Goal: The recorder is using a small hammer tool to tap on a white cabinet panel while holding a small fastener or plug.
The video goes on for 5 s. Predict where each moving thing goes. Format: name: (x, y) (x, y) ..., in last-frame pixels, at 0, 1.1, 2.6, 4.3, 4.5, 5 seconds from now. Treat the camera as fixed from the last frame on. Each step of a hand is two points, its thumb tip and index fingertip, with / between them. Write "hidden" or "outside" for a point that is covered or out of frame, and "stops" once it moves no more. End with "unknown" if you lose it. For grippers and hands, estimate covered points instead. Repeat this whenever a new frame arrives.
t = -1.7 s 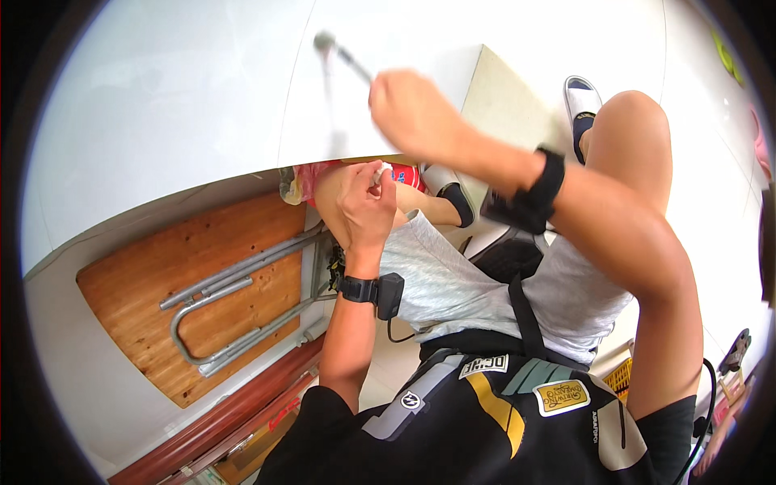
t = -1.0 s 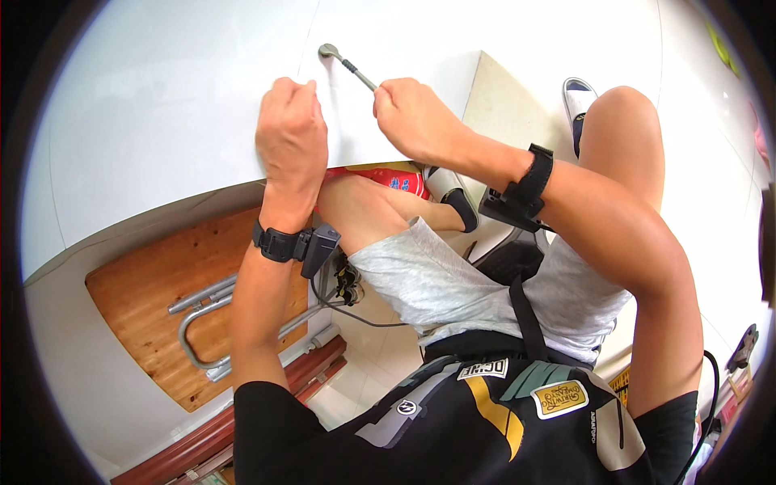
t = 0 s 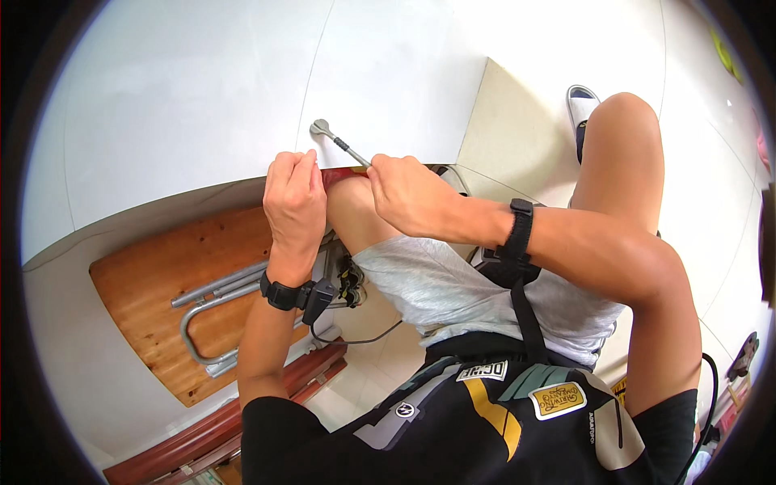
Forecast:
small metal hammer-like tool: (349, 150) (360, 114) hidden (385, 45) (374, 63) (369, 17)
small crumpled white wad: (314, 150) hidden (482, 285) (299, 135) (283, 78) (307, 16)
black stool: (502, 267) (502, 267) (526, 264) (549, 233) stops
left hand: (311, 160)/(313, 148) (313, 64)/(312, 63) (489, 274)/(496, 268) (311, 127)/(299, 119) (283, 78)/(278, 65) (306, 25)/(309, 23)
right hand: (374, 167)/(387, 175) (376, 127)/(386, 145) (608, 164)/(609, 182) (431, 56)/(443, 66) (405, 81)/(410, 88) (395, 43)/(402, 45)

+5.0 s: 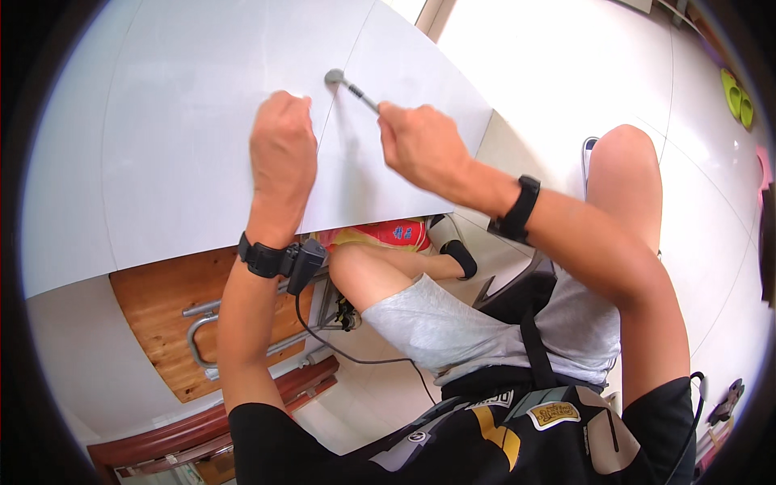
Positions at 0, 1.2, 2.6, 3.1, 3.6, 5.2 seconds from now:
small metal hammer-like tool: (363, 97) (401, 98) (359, 134) (361, 122) (386, 104) (393, 100)
small crumpled white wad: (306, 98) hidden (294, 157) (306, 98) hidden (436, 192)
left hand: (305, 108)/(307, 105) (343, 73)/(337, 81) (295, 163)/(293, 153) (303, 107)/(305, 95) (373, 190)/(374, 190) (437, 195)/(436, 188)
right hand: (385, 125)/(392, 126) (422, 120)/(427, 136) (390, 160)/(390, 160) (392, 147)/(395, 148) (411, 127)/(415, 136) (413, 136)/(422, 144)

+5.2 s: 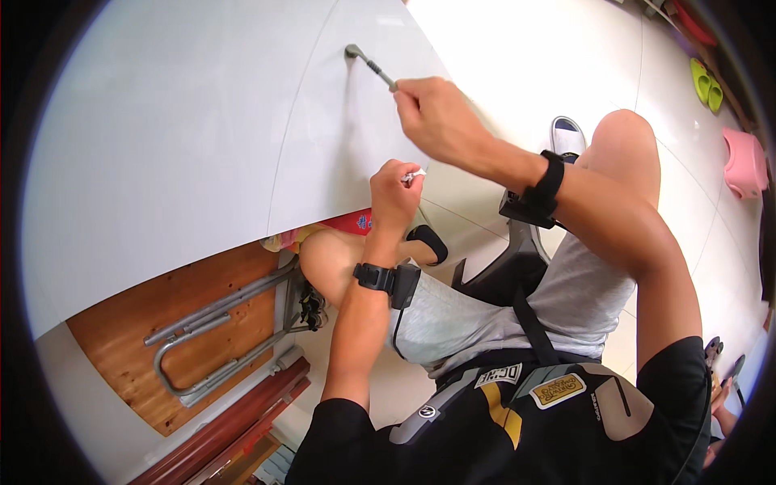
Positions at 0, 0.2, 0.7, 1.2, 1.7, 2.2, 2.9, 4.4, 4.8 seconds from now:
small metal hammer-like tool: (381, 73) (317, 175) (318, 140) (320, 114) (303, 103) (343, 114) (332, 126) (346, 170) (330, 185)
small crumpled white wad: (415, 175) (390, 167) (310, 145) (241, 134) (173, 129) (197, 85) (263, 164) (303, 205) (332, 202)
left hand: (416, 178)/(415, 171) (378, 179)/(375, 176) (301, 149)/(298, 140) (252, 152)/(252, 136) (199, 151)/(197, 139) (211, 106)/(212, 108) (268, 177)/(270, 175) (311, 211)/(304, 207) (342, 205)/(335, 203)
right hand: (403, 112)/(412, 122) (358, 208)/(383, 230) outside/(497, 468) (366, 131)/(360, 130) (352, 130)/(351, 123) (380, 135)/(388, 143) (381, 148)/(359, 131) (378, 179)/(354, 164) (362, 192)/(332, 176)

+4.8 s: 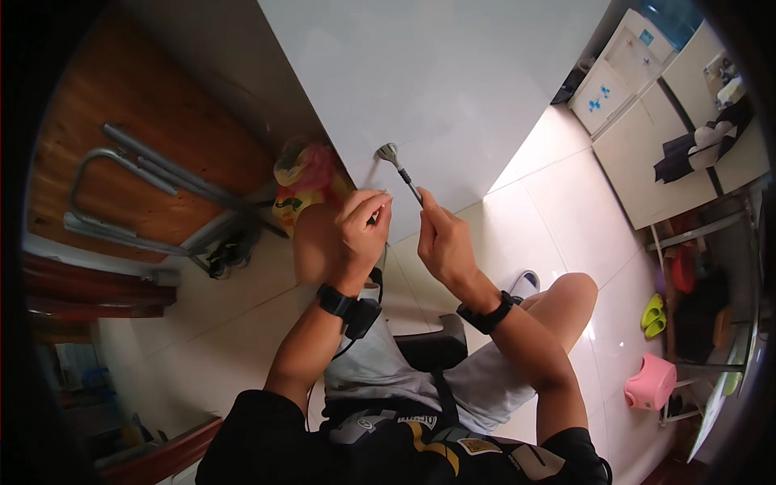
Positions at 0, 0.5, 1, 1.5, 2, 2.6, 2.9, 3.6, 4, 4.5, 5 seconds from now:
small metal hammer-like tool: (410, 183) (416, 152) (426, 102) (408, 141) (409, 170) (444, 163) (450, 195) (426, 146) (441, 178) (441, 170) (447, 147)
small crumpled white wad: (384, 194) (363, 143) (373, 169) (386, 181) (391, 184) (360, 131) (367, 128) (387, 116) hidden hidden hidden
left hand: (387, 202)/(387, 196) (353, 153)/(350, 147) (376, 183)/(379, 175) (385, 191)/(384, 186) (389, 191)/(388, 186) (360, 143)/(355, 140) (361, 145)/(367, 139) (374, 132)/(385, 126) (401, 66)/(416, 64) (421, 60)/(425, 60) (443, 85)/(452, 85)
right hand: (423, 208)/(419, 180) (430, 189)/(425, 158) (438, 161)/(433, 129) (422, 188)/(416, 152) (422, 201)/(416, 170) (455, 203)/(452, 182) (462, 228)/(459, 211) (443, 194)/(440, 173) (452, 212)/(447, 196) (452, 202)/(447, 185) (456, 188)/(450, 177)

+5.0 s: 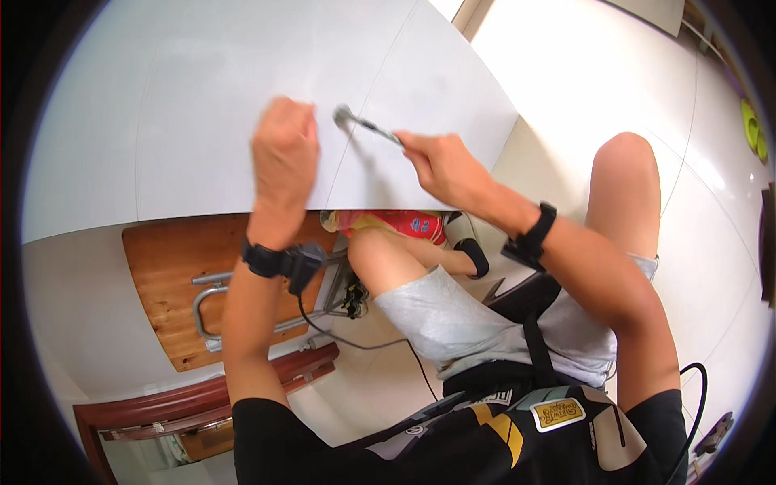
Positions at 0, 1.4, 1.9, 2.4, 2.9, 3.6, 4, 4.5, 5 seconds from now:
small metal hammer-like tool: (376, 130) (385, 149) (407, 97) (392, 153) (423, 136) (407, 140) (431, 108) (424, 142) (418, 163)
small crumpled white wad: hidden hidden hidden (362, 149) (393, 173) (423, 199) (392, 115) hidden hidden
left hand: (306, 113)/(308, 107) (346, 117)/(352, 111) (343, 124)/(352, 116) (355, 154)/(361, 142) (381, 125)/(391, 119) (413, 206)/(420, 196) (386, 129)/(395, 114) (391, 139)/(398, 136) (410, 115)/(418, 112)
right hand: (412, 151)/(405, 145) (416, 162)/(406, 154) (426, 132)/(417, 126) (415, 170)/(411, 172) (434, 161)/(431, 168) (429, 155)/(429, 165) (441, 137)/(437, 150) (432, 165)/(428, 180) (427, 180)/(423, 194)

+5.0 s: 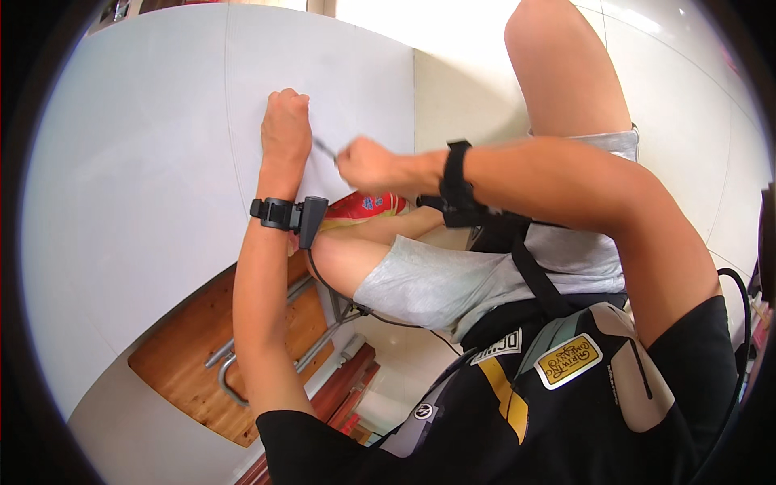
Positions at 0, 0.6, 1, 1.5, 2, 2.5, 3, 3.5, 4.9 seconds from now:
small metal hammer-like tool: (326, 149) (347, 142) (336, 162) (337, 90) (332, 138) (331, 106) (331, 127) (321, 112) (285, 157)
small crumpled white wad: hidden hidden hidden (328, 159) (323, 161) (318, 163) (325, 175) (331, 188) (291, 198)
left hand: (295, 109)/(303, 101) (325, 114)/(328, 113) (327, 185)/(331, 177) (322, 169)/(321, 158) (302, 114)/(307, 106) (315, 169)/(317, 157) (308, 137)/(313, 130) (327, 199)/(329, 185) (295, 209)/(288, 204)
right hand: (344, 160)/(348, 175) (361, 150)/(361, 163) (356, 176)/(362, 189) (350, 111)/(347, 116) (348, 155)/(349, 166) (350, 129)/(352, 141) (348, 142)/(348, 155) (345, 133)/(347, 141) (322, 172)/(312, 167)

